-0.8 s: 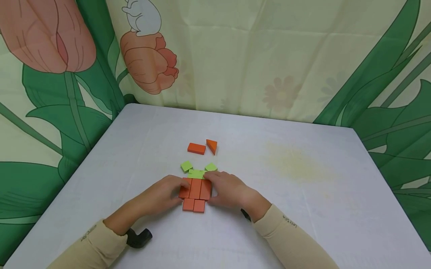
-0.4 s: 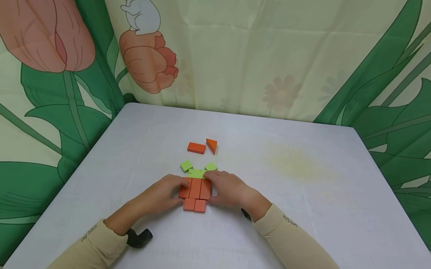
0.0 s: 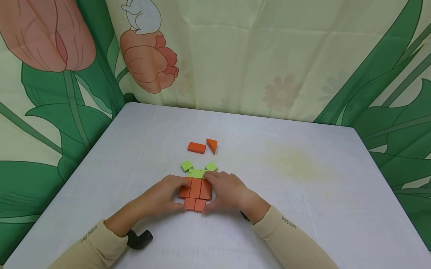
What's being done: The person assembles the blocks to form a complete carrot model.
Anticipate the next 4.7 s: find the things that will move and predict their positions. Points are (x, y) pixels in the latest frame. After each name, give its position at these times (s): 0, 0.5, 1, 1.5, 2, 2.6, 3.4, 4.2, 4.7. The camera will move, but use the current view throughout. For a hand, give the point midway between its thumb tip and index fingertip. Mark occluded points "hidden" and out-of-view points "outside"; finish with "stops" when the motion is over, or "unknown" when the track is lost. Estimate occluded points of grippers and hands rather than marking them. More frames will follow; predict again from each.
orange rectangular block: (197, 148) (197, 148) (197, 148) (197, 148) (197, 149) (195, 147) (188, 173) (193, 214) (193, 217)
left hand: (189, 198) (189, 198) (187, 185) (187, 148) (194, 144) (195, 146) (186, 175) (191, 216) (191, 219)
right hand: (204, 193) (204, 193) (206, 186) (207, 182) stops

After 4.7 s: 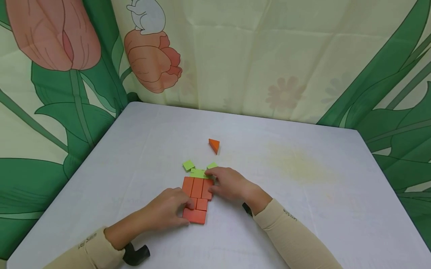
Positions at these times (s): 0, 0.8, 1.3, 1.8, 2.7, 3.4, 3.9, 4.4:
orange triangular block: (215, 145) (215, 145) (215, 145) (213, 144) (218, 152) (219, 161) (207, 192) (193, 216)
left hand: (192, 218) (195, 211) (194, 178) stops
right hand: (208, 182) (209, 180) (221, 156) (216, 145) (222, 150) (221, 162) (209, 194) (195, 218)

